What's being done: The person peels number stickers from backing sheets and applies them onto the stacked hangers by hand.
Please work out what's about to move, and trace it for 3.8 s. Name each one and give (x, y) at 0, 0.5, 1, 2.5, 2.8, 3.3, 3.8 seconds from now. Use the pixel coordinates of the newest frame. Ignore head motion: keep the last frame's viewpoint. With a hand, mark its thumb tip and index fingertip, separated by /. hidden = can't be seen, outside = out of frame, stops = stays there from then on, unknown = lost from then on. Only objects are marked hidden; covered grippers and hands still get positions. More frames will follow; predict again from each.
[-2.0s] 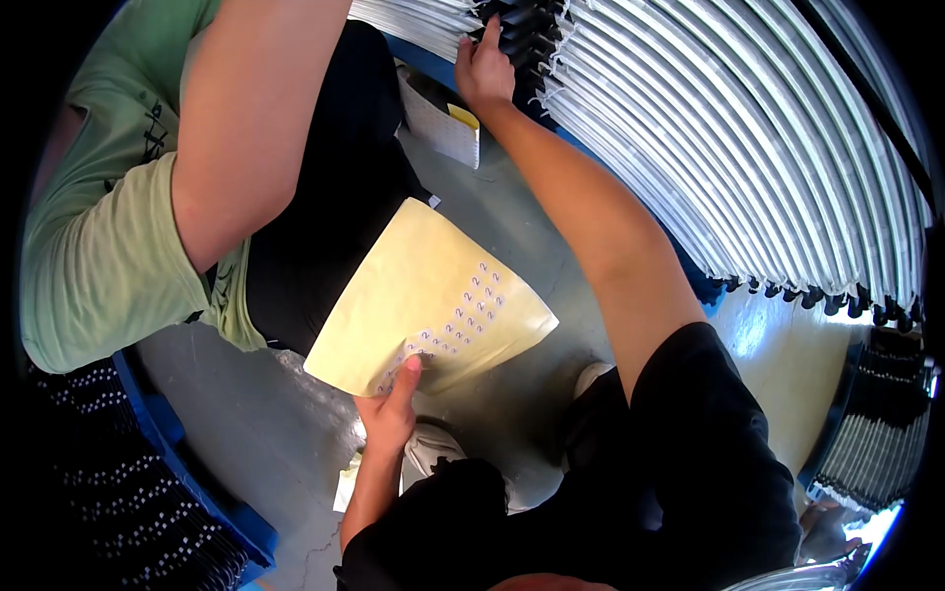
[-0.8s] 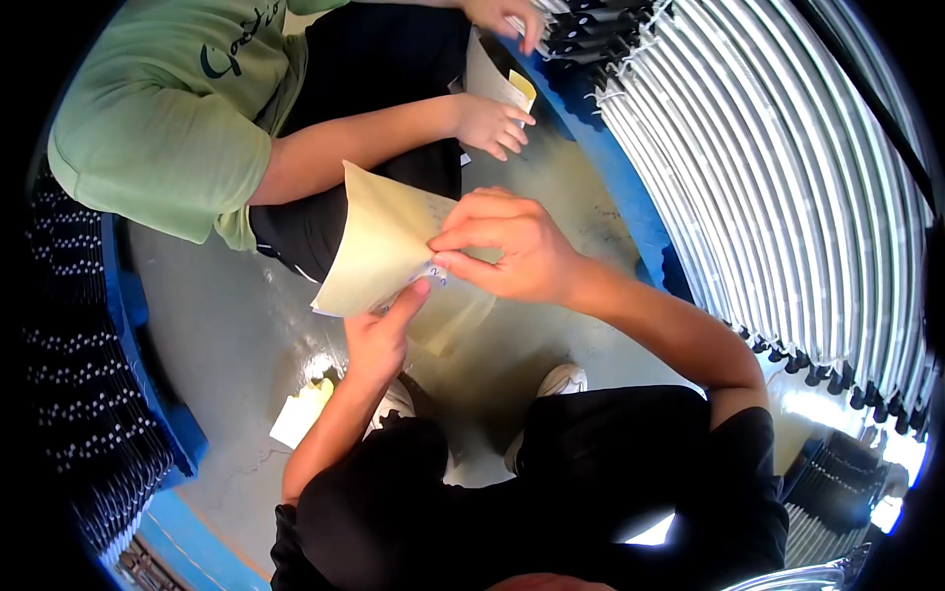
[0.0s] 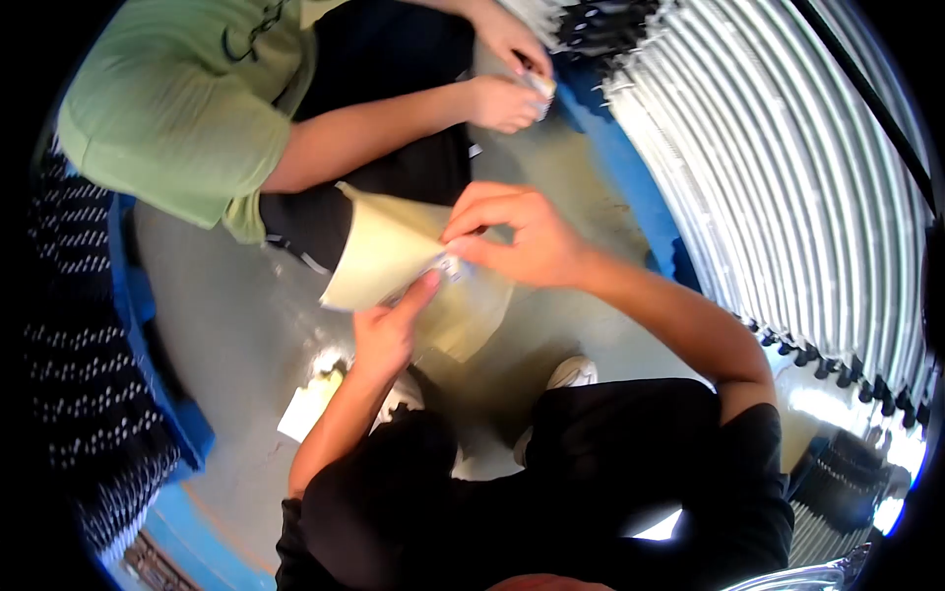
yellow number sticker sheets: (413, 259) (436, 229) (436, 227) (462, 236) (462, 240) (457, 234) (418, 242)
right hand: (457, 250)/(450, 244) (521, 97)/(514, 96) (602, 0)/(603, 4) outside (569, 14)/outside (569, 28)/(573, 18) (499, 221)/(505, 202)

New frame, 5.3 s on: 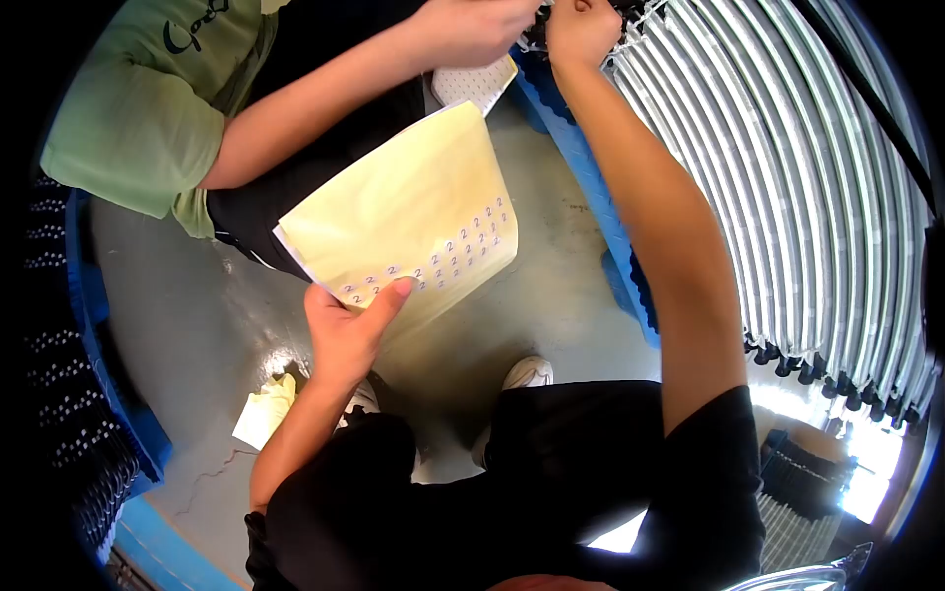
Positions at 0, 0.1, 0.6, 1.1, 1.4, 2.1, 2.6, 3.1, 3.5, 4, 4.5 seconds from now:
yellow number sticker sheets: (413, 214) (409, 215) (391, 212) (380, 212) (377, 213) (380, 209) (385, 210) (382, 209) (379, 201) (368, 219) (366, 220)
left hand: (403, 283)/(393, 258) (399, 287)/(388, 262) (390, 283)/(382, 259) (384, 280)/(376, 256) (384, 276)/(378, 252) (385, 274)/(380, 245) (389, 276)/(384, 248) (390, 259)/(385, 237) (401, 260)/(391, 235) (396, 269)/(391, 252) (392, 275)/(385, 252)
right hand: outside outside/(580, 2) outside outside outside outside outside (504, 42)/(507, 32) (399, 252)/(395, 231) (407, 252)/(405, 238) (407, 264)/(405, 247)

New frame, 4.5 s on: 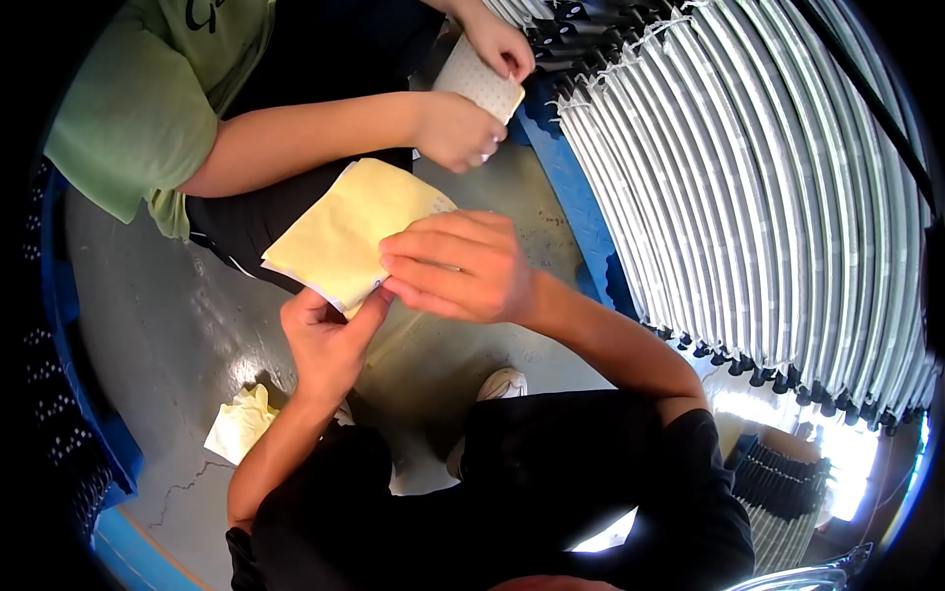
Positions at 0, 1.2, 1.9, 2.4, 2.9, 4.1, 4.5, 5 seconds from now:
yellow number sticker sheets: (359, 232) (350, 243) (382, 241) (386, 240) (387, 236) (380, 250) (385, 259) (406, 223)
left hand: (382, 290)/(376, 266) (385, 295)/(379, 273) (385, 300)/(379, 279) (385, 309)/(379, 286) (386, 310)/(379, 286) (393, 282)/(384, 247) (401, 288)/(390, 259) (401, 291)/(387, 262)
right hand: (401, 280)/(402, 263) (408, 273)/(402, 263) outside/(612, 3) outside/(606, 4) outside/(600, 1) (407, 261)/(406, 249) (413, 287)/(419, 274) (440, 296)/(451, 288)

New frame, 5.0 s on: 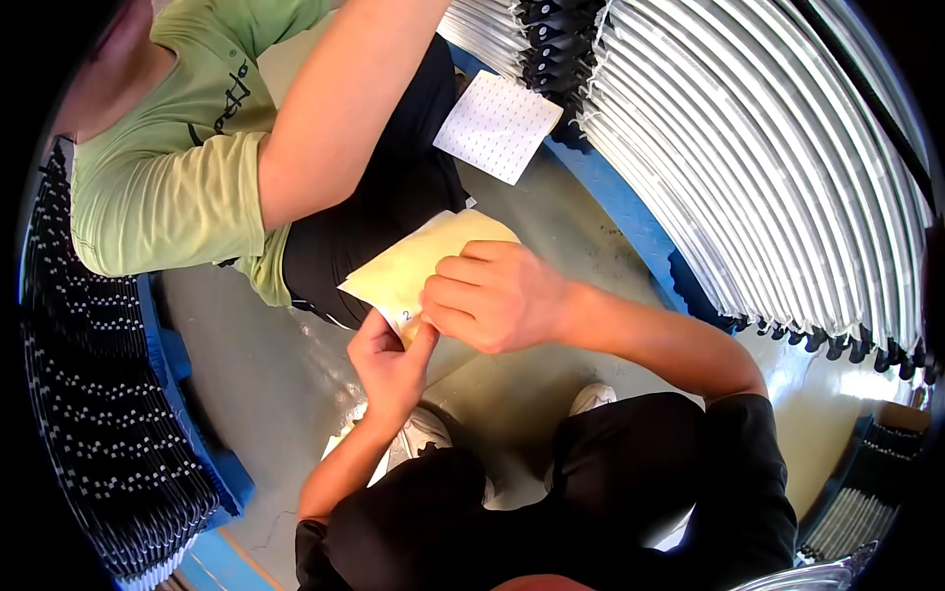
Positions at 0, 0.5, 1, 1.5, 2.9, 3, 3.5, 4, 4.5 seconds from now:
yellow number sticker sheets: (421, 266) (436, 274) (470, 285) (460, 250) (503, 253) (510, 257) (501, 276) (503, 271) (518, 271)
left hand: (432, 317)/(418, 297) (427, 306)/(417, 281) (465, 269)/(456, 245) (471, 270)/(470, 245) (485, 287)/(482, 267) (494, 289)/(494, 269) (489, 311)/(489, 290) (492, 314)/(494, 296) (508, 321)/(510, 302)
right hand: (454, 316)/(459, 308) (459, 302)/(472, 299) (492, 264)/(504, 257) (490, 255)/(492, 243) (537, 59)/(542, 56) (549, 20)/(553, 26) outside/(551, 2) outside/(550, 3) outside/(537, 2)

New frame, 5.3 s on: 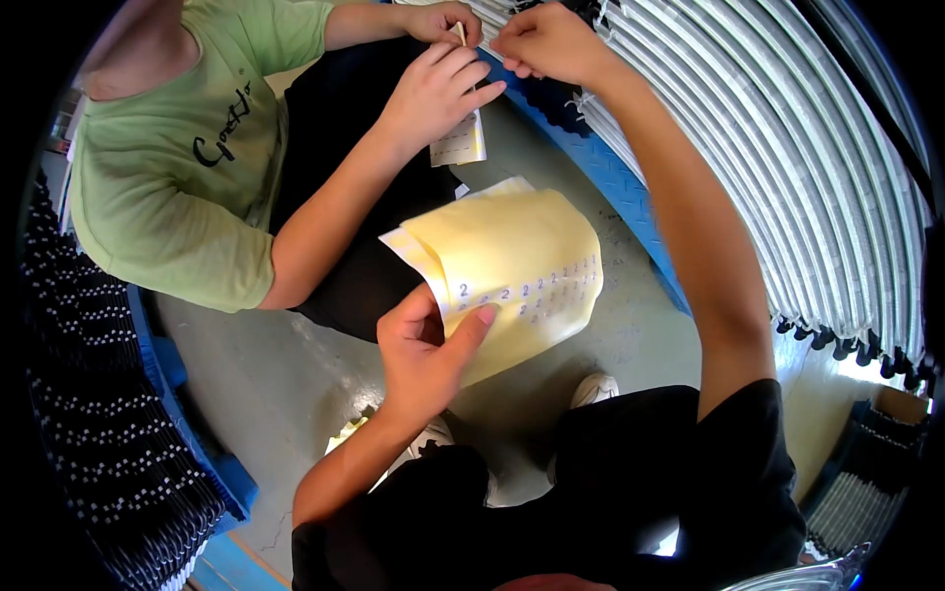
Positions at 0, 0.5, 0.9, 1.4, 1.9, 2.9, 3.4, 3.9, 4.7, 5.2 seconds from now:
yellow number sticker sheets: (505, 272) (458, 179) (509, 66) (487, 138) (472, 171) (489, 158) (476, 174) (447, 164) (488, 177) (470, 125)
left hand: (490, 313)/(482, 283) (418, 167)/(407, 138) (466, 6)/outside (441, 78)/(418, 90) (416, 96)/(403, 94) (468, 116)/(455, 98) (448, 153)/(436, 134) (422, 158)/(412, 139) (457, 151)/(445, 135) (445, 102)/(436, 83)
right hand: (497, 48)/(507, 55) outside outside (416, 52)/(422, 32) (398, 80)/(397, 61) outside outside outside outside (499, 7)/(497, 5)

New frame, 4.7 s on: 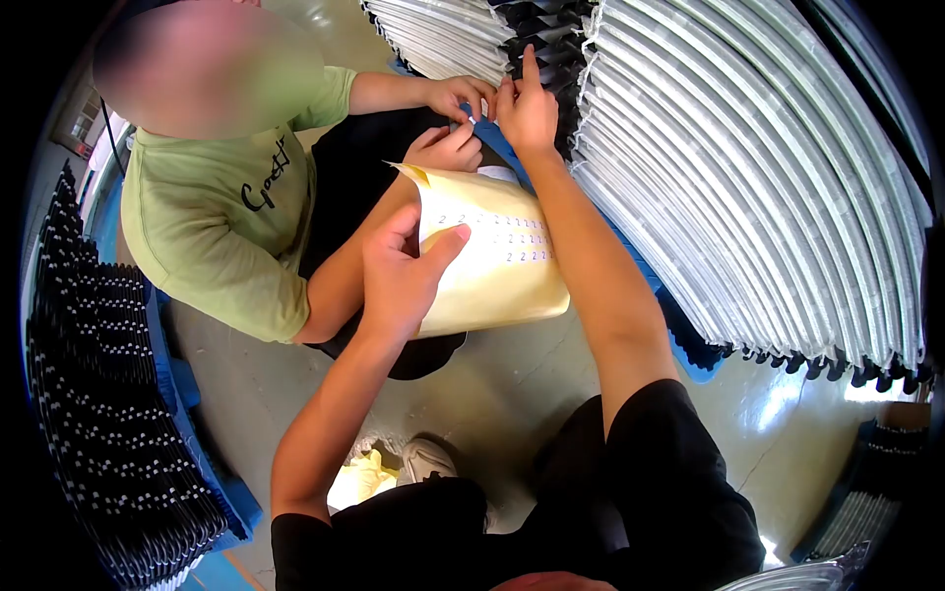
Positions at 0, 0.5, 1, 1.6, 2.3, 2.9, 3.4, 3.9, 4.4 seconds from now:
yellow number sticker sheets: (487, 248) (475, 209) (511, 226) (488, 214) (503, 228) (493, 224) (485, 239) (445, 244) (377, 261)
small white number sticker: hidden hidden hidden hidden hidden (447, 161) (526, 38) hidden hidden
left hand: (466, 229)/(457, 216) (457, 193)/(451, 176) (490, 193)/(471, 159) (473, 189)/(457, 160) (481, 209)/(470, 183) (474, 210)/(463, 185) (462, 225)/(452, 200) (427, 250)/(415, 223) (341, 351)/(334, 317)
right hand: (505, 80)/(530, 52) (497, 108)/(496, 105) (455, 159)/(458, 138) (458, 162)/(443, 145) (474, 161)/(471, 155) (464, 160)/(459, 154) (530, 45)/(533, 43) (537, 32)/(539, 32) (539, 26)/(540, 27)

